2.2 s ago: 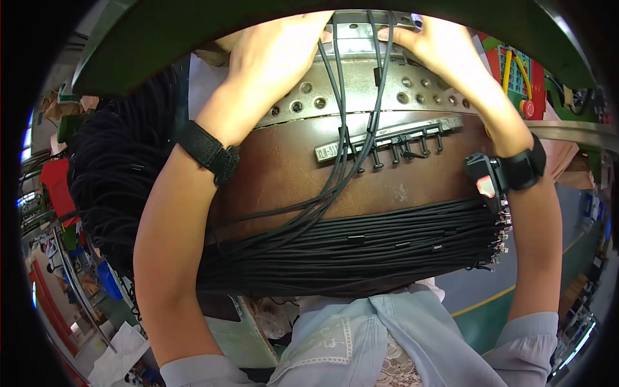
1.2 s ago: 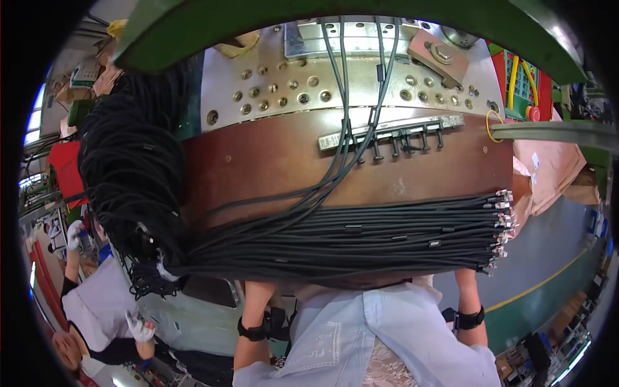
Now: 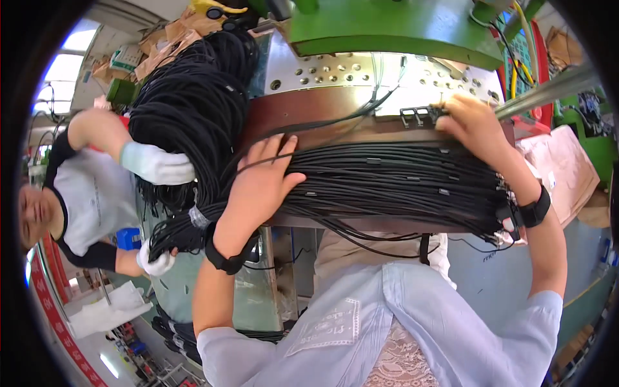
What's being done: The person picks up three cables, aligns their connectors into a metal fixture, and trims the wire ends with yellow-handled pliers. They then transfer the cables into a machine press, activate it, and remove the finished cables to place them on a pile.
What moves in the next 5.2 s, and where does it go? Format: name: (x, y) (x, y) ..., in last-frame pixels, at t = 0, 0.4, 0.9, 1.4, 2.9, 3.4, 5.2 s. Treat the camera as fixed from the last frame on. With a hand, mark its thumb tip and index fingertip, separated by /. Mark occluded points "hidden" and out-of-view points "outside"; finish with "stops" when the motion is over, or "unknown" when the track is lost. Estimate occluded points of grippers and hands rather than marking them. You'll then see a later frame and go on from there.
slotted metal fixture bar: (416, 115) (424, 110) (424, 110) (404, 128) (391, 137) (403, 133) (370, 160)
large tied bundle of black cables: (353, 182) (368, 187) (359, 181) stops
small bunch of black cables: hidden hidden hidden (406, 189) (384, 199) (396, 196) (403, 216)
left hand: (306, 176)/(293, 142) (283, 158)/(283, 153) (423, 194)/(416, 162) (406, 200)/(422, 205) (380, 188)/(406, 208) (379, 171)/(406, 183) (343, 100)/(334, 99)
right hand: (443, 118)/(442, 101) (493, 126)/(490, 112) (562, 169)/(562, 152) (427, 133)/(420, 116) (413, 144)/(413, 138) (435, 131)/(436, 127) (448, 114)/(450, 114)

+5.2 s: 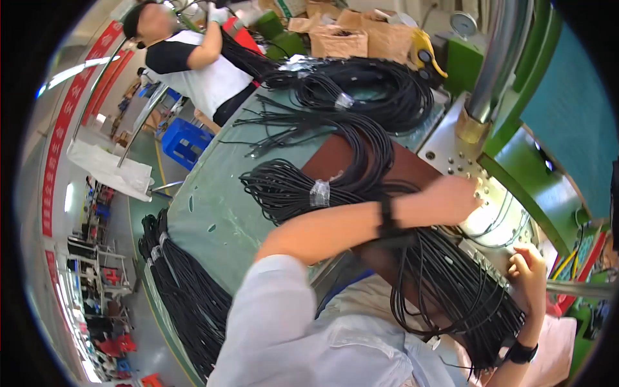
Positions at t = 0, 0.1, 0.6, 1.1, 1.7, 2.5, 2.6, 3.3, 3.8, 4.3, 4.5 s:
slotted metal fixture bar: hidden hidden hidden hidden (500, 213) (493, 227) stops
small bunch of black cables: (477, 230) (477, 230) (501, 235) (501, 226) (333, 141) hidden hidden hidden hidden hidden hidden
small bunch of black cables: (455, 310) (455, 310) (455, 310) (455, 310) (455, 310) (499, 250) (494, 224) (487, 246) (480, 252) (484, 241) (484, 241)
black plastic sprue: hidden hidden hidden hidden (498, 219) (490, 233) stops
left hand: (462, 205)/(455, 198) (494, 215)/(495, 211) (527, 211)/(524, 226) (536, 197)/(535, 209) (305, 97)/(323, 116) (515, 220)/(512, 241) (520, 183)/(519, 202) (511, 176)/(516, 169) (499, 172)/(507, 165) (382, 294)/(395, 278) (339, 278)/(337, 276)
right hand: (513, 263)/(514, 264) (512, 246)/(512, 249) (537, 238)/(532, 241) (549, 199)/(542, 204) (517, 232)/(517, 227) (524, 197)/(525, 187) (531, 202)/(533, 198) (518, 195)/(527, 182) (520, 198)/(530, 193) (534, 342)/(543, 332) (485, 376)/(489, 373)

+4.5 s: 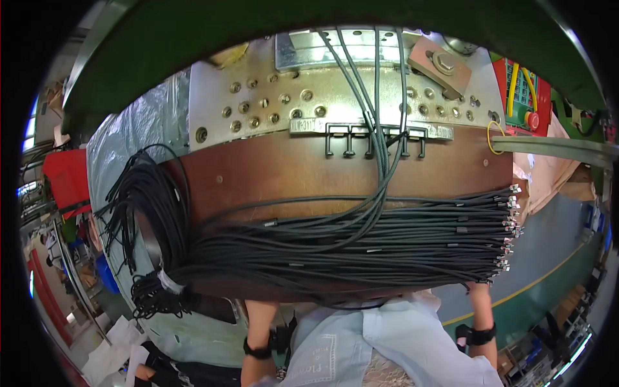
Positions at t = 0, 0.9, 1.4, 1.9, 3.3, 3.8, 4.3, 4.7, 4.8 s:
slotted metal fixture bar: (371, 129) (371, 129) (371, 129) (371, 129) (371, 129) (429, 196) (420, 214) (423, 209) (423, 209)
large tied bundle of black cables: (353, 247) (353, 247) (284, 263) (339, 222) (336, 242) stops
small bunch of black cables: hidden hidden hidden hidden (523, 227) (405, 245) (402, 250) (390, 251) (390, 252)
left hand: (281, 289)/(279, 286) (307, 321)/(305, 303) (302, 280)/(294, 246) (235, 235)/(231, 220) (533, 236)/(524, 249) (408, 242)/(429, 244) (399, 240)/(423, 245) (395, 247)/(420, 254) (395, 248)/(421, 256)
right hand: (508, 245)/(510, 236) (519, 231)/(522, 216) (278, 262)/(226, 239) (503, 204)/(504, 159) (487, 234)/(509, 210) (433, 179)/(433, 173) (434, 190)/(434, 186) (439, 200)/(439, 199) (439, 201)/(437, 199)

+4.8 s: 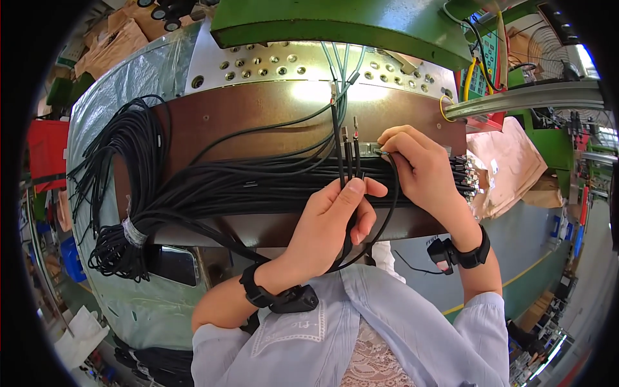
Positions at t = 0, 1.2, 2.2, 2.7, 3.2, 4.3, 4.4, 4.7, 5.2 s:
slotted metal fixture bar: hidden hidden hidden hidden hidden (333, 15) (332, 31) (354, 88) (361, 99)
slotted metal fixture bar: (379, 149) (379, 149) (383, 148) (371, 150) (379, 152) (387, 150) (387, 150) (387, 150) (344, 22)
small bunch of black cables: (335, 116) (335, 116) (335, 116) (335, 116) (344, 85) (338, 125) (313, 134) (49, 180) hidden
small bunch of black cables: (351, 182) (371, 194) (400, 197) (395, 219) (395, 219) (395, 219) (395, 219) (395, 219) (376, 123)
black plastic sprue: hidden hidden hidden hidden hidden (336, 24) (334, 40) (355, 99) (365, 105)
left hand: (356, 179)/(381, 194) (361, 169)/(381, 193) (441, 225)/(428, 259) (298, 28)/(313, 35) (346, 34)/(370, 55) (348, 88)/(370, 106) (301, 136)/(331, 159) unknown
right hand: (395, 153)/(392, 147) (393, 151)/(397, 146) (425, 152)/(426, 146) (424, 156)/(426, 152) (429, 163)/(432, 159) (374, 33)/(373, 25) (368, 54)/(363, 46) (392, 103)/(387, 82) (379, 43)/(368, 39)

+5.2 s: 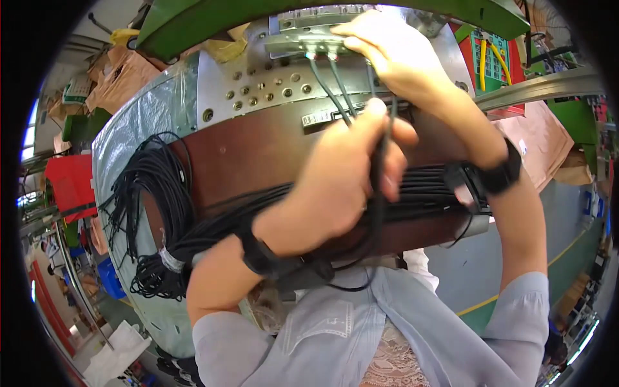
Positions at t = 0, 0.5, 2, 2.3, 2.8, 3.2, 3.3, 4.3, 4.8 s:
slotted metal fixture bar: (353, 114) (353, 114) (353, 114) (353, 114) (353, 114) (353, 114) (353, 114) (406, 160) (389, 174)
small bunch of black cables: (377, 140) (356, 128) (356, 137) (356, 137) (356, 137) (223, 131) (217, 131) (313, 152) (313, 152)
small bunch of black cables: hidden hidden hidden hidden hidden hidden hidden (440, 216) (373, 215)
black plastic sprue: (348, 117) (348, 117) (348, 117) (348, 117) (348, 117) (471, 140) (521, 156) hidden hidden
left hand: (375, 114)/(405, 136) (312, 36)/(318, 45) (278, 259)/(274, 248) (279, 248)/(277, 240) (428, 280)/(451, 221) (256, 224)/(248, 193) (245, 212)/(242, 191) (447, 228)/(452, 244) (375, 213)/(396, 216)
right hand: (365, 57)/(355, 52) (369, 24)/(380, 24) (443, 228)/(452, 212) (444, 221)/(447, 213) (411, 136)/(399, 110) (483, 140)/(484, 117) (521, 151)/(524, 128) (424, 149)/(414, 136) (413, 173)/(400, 165)

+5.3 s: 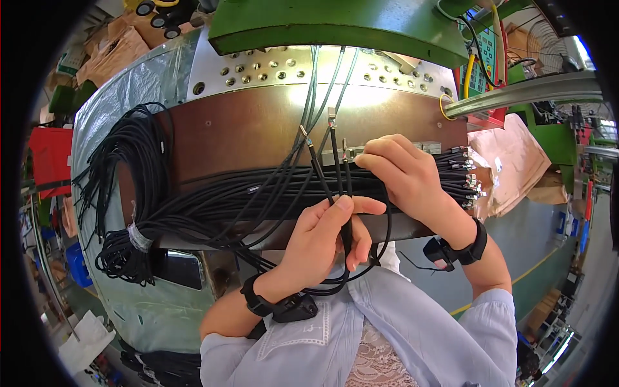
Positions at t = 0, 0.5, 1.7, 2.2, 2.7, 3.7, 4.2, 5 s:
slotted metal fixture bar: (368, 152) (377, 152) (384, 153) (399, 152) (385, 153) (388, 154) (388, 154) (338, 15)
slotted metal fixture bar: hidden hidden hidden hidden hidden hidden (312, 45) (370, 83)
small bunch of black cables: (302, 140) (302, 140) (302, 140) (302, 140) (302, 140) (328, 100) (206, 136) hidden
small bunch of black cables: (343, 201) (356, 204) (382, 210) (401, 210) (402, 220) (402, 220) (402, 220) (343, 95)
black plastic sprue: hidden hidden hidden hidden hidden hidden (320, 54) (370, 95)
left hand: (344, 197)/(380, 211) (355, 197)/(385, 208) (389, 206)/(419, 224) (434, 220)/(447, 244) (377, 206)/(378, 199) (341, 65)/(349, 87) (149, 184)/(153, 225) (349, 50)/(364, 76)
right hand: (380, 174)/(367, 160) (393, 160)/(392, 153) (409, 155)/(411, 150) (425, 161)/(425, 152) (430, 156)/(427, 154) (405, 24)/(399, 37) (350, 46)/(352, 49) (365, 33)/(363, 21)

